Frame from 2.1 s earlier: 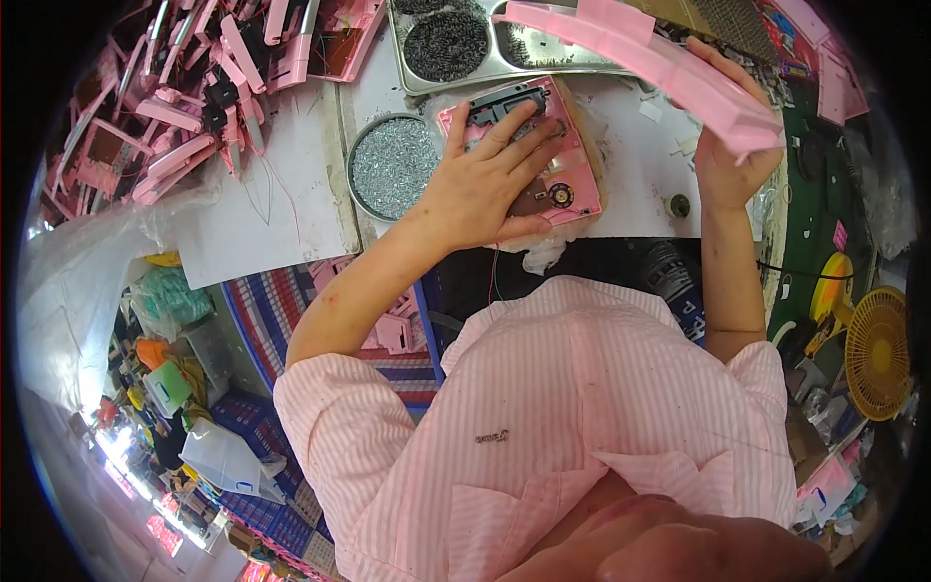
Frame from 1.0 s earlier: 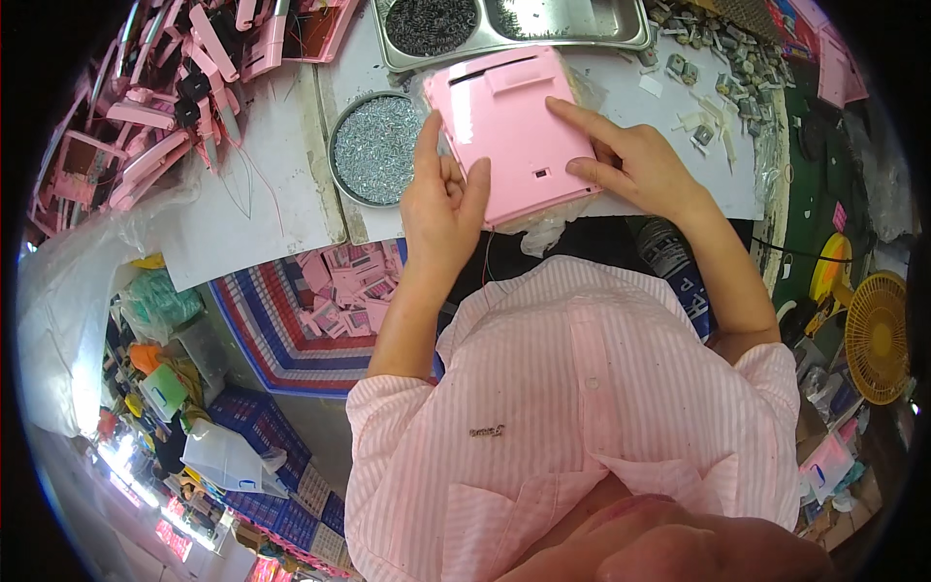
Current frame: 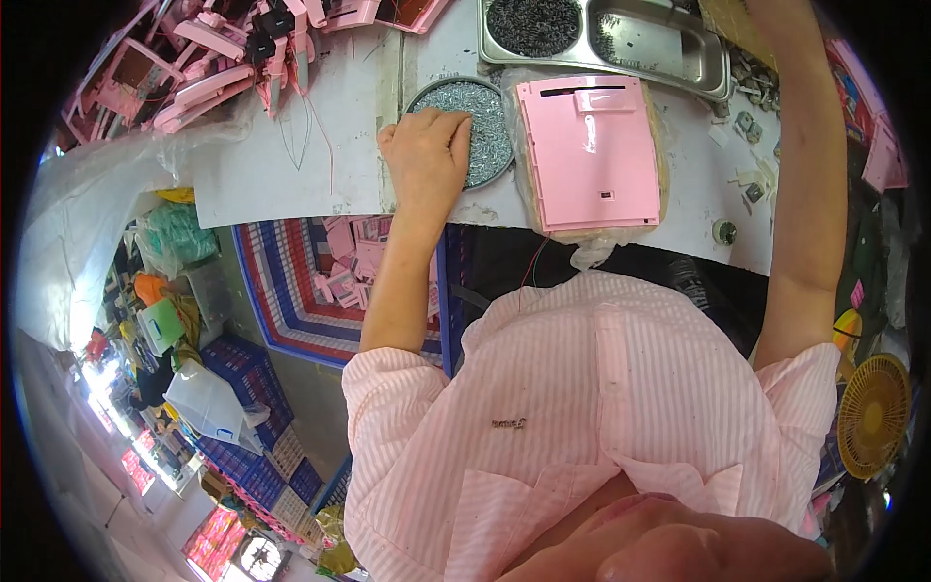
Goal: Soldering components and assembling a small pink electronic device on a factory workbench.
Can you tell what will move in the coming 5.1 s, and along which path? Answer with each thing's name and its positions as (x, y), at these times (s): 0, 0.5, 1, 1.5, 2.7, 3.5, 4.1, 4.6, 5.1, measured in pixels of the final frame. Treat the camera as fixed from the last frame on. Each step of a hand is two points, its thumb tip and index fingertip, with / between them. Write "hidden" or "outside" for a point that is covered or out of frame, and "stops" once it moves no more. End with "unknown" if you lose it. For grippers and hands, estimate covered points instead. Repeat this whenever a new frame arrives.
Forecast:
grey electric screwdriver: hidden (826, 226) (792, 195) (823, 263) (837, 287) (806, 157) (829, 155) (754, 55) (720, 71)
left hand: (471, 127)/(466, 124) (604, 197)/(607, 189) (559, 171)/(545, 158) (451, 116)/(444, 116) (646, 229)/(655, 219) (636, 183)/(628, 179) (608, 152)/(610, 139) (479, 136)/(470, 136) (577, 162)/(570, 154)

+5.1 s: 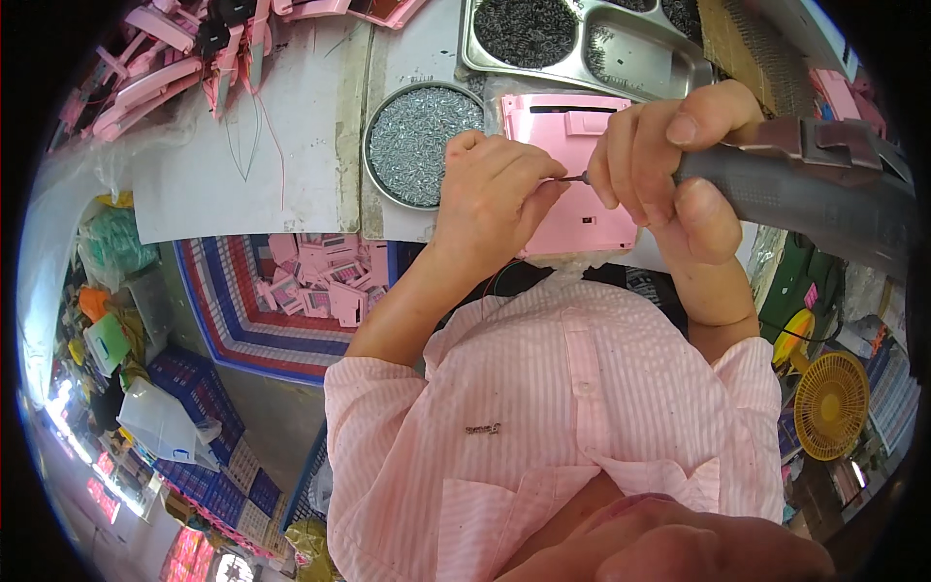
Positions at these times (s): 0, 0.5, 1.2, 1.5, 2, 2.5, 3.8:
grey electric screwdriver: (786, 182) (741, 83) (657, 34) (723, 91) (682, 99) (678, 111) (662, 311)
left hand: (559, 186)/(555, 179) (472, 158)/(459, 143) (480, 157)/(470, 154) (512, 162)/(506, 152) (471, 155)/(468, 141) (498, 167)/(496, 161) (455, 216)/(454, 162)
right hand: (708, 223)/(679, 124) (608, 84)/(594, 34) (517, 61)/(521, 37) (595, 108)/(546, 29) (529, 134)/(523, 92) (521, 149)/(512, 102) (527, 283)/(544, 262)

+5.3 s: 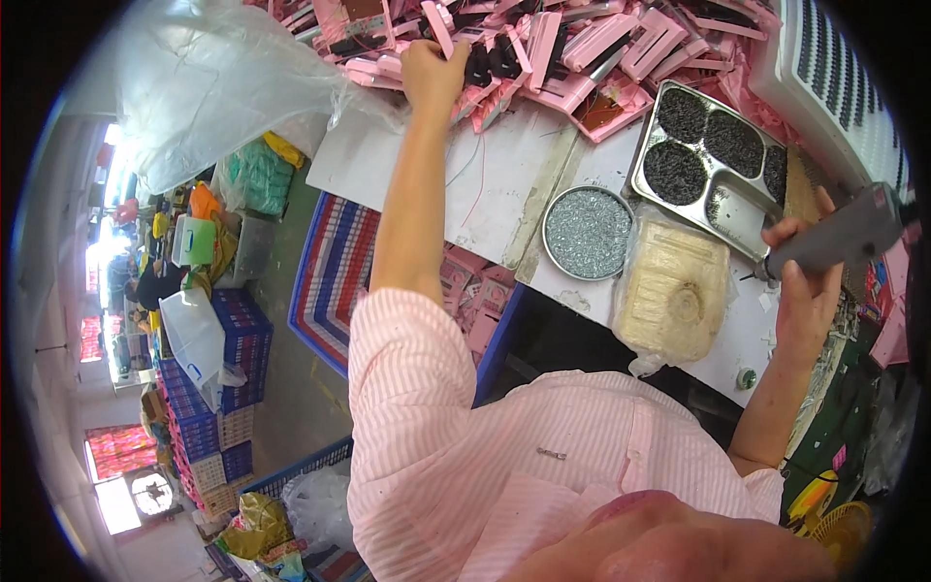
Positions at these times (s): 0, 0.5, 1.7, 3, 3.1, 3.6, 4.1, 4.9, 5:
grey electric screwdriver: (841, 237) (865, 144) (865, 144) (865, 144) (865, 144) (865, 144) hidden hidden hidden
pink housing with circuit board: (438, 29) (577, 46) (673, 285) (675, 286) (673, 282) (667, 288) stops
left hand: (464, 50)/(435, 52) (558, 88)/(543, 75) (661, 351)/(671, 326) (613, 346)/(620, 336) (618, 340)/(625, 328) stops
right hand: (787, 262)/(817, 197) (770, 260)/(728, 226) (733, 345)/(720, 357) (625, 347)/(639, 338) (630, 350)/(642, 340) (863, 136)/(869, 135) unknown

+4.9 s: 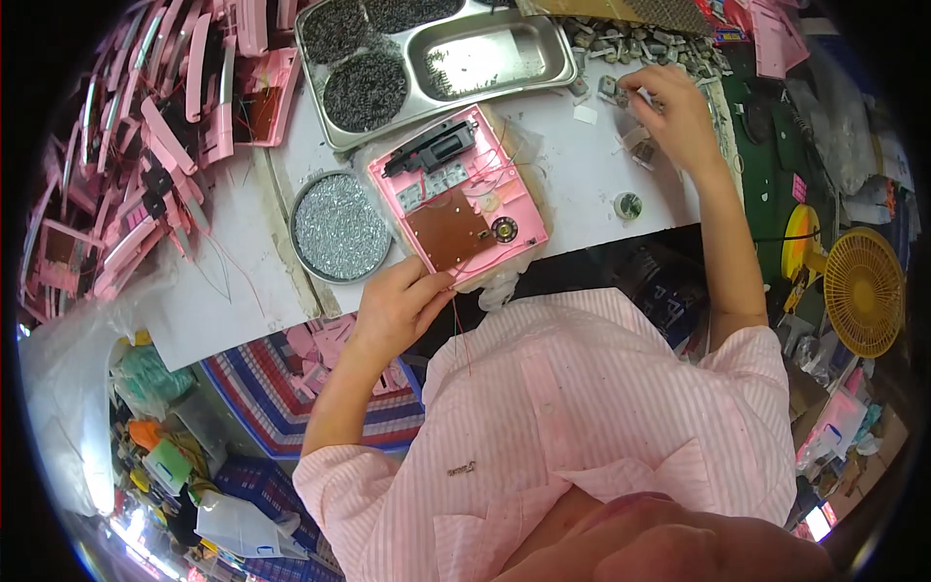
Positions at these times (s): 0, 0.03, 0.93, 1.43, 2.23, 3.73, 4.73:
white plastic latch piece: hidden hidden (636, 149) (558, 217) (550, 242) (498, 193) (504, 193)
left hand: (449, 294)/(449, 278) (449, 295)/(450, 278) (473, 61)/(465, 50) (463, 211)/(468, 192) (512, 244)/(512, 231) (495, 242)/(496, 229) (496, 240)/(494, 224)
right hand: (617, 112)/(612, 96) (633, 95)/(627, 81) (642, 150)/(635, 134) (555, 228)/(547, 194) (562, 252)/(553, 228) (542, 203)/(526, 192) (539, 171)/(530, 154)

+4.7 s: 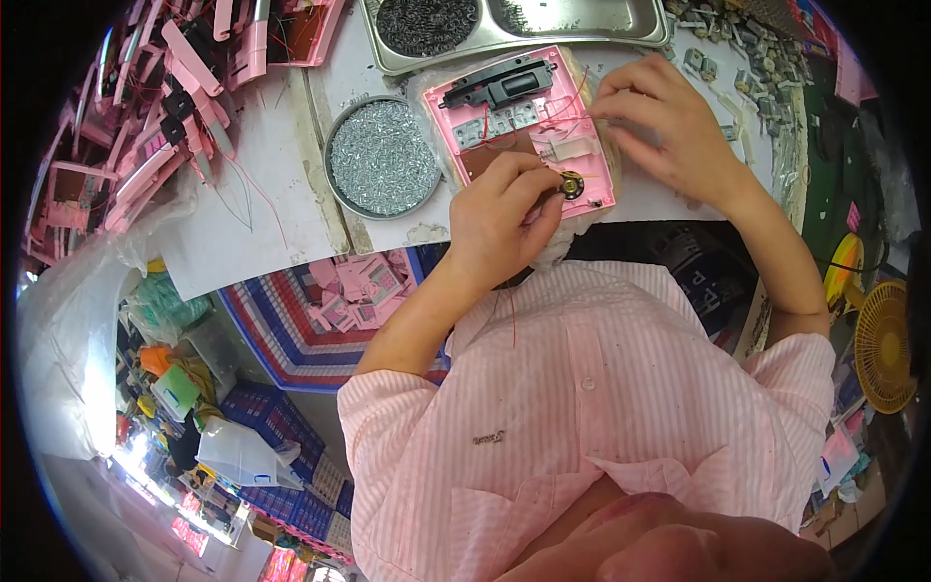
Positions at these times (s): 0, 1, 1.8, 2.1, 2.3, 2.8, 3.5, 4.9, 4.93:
left hand: (557, 197)/(557, 179) (549, 175)/(546, 157) (545, 148)/(531, 144) (548, 151)/(534, 147) (545, 149)/(533, 146) (570, 125)/(552, 120) (512, 82)/(499, 80) (562, 116)/(556, 107) (546, 124)/(541, 113)
right hand: (614, 131)/(608, 111) (586, 82)/(573, 52) (601, 150)/(594, 131) (606, 160)/(601, 142) (606, 161)/(594, 142) (605, 160)/(594, 143) (603, 157)/(594, 143) (676, 135)/(669, 121) (686, 133)/(679, 118)

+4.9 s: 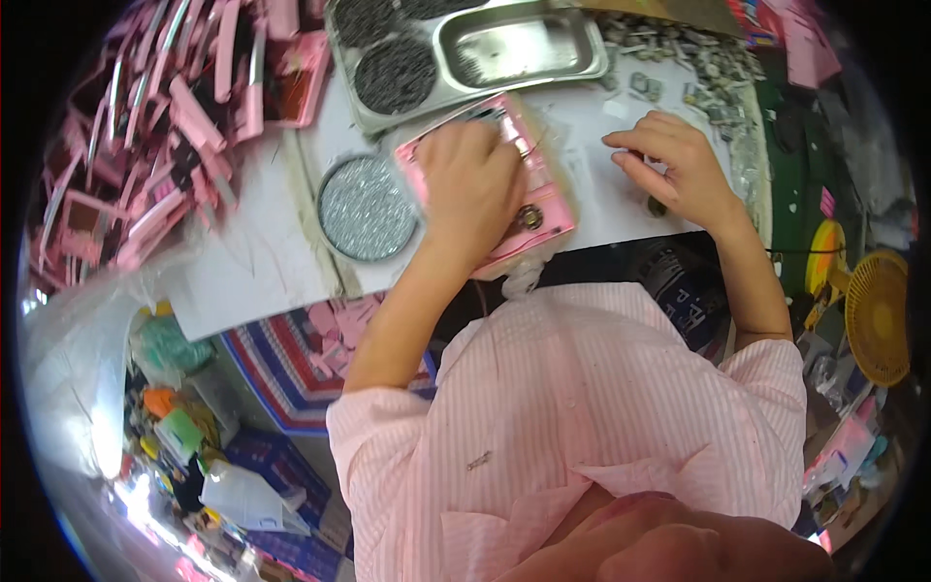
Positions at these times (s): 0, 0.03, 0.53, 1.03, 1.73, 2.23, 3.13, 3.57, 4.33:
small silver motor: hidden hidden (661, 91) (643, 183) (740, 183) (668, 202) (595, 219) (588, 225) (579, 251)
brown cardboard sheet: (662, 12) (662, 12) (662, 12) (662, 12) outside outside hidden hidden hidden
left hand: (520, 157)/(514, 148) (507, 165)/(501, 156) (447, 182)/(422, 156) (637, 200)/(617, 197) (660, 14)/(645, 4) (694, 40)/(683, 20) (570, 248)/(559, 214) (571, 250)/(559, 219) (552, 253)/(550, 243)
right hand: (624, 158)/(616, 146) (634, 155)/(626, 141) (656, 99)/(661, 73) (654, 196)/(650, 165) (750, 200)/(743, 172) (674, 217)/(665, 185) (603, 241)/(584, 192) (588, 249)/(576, 198) (582, 257)/(577, 234)

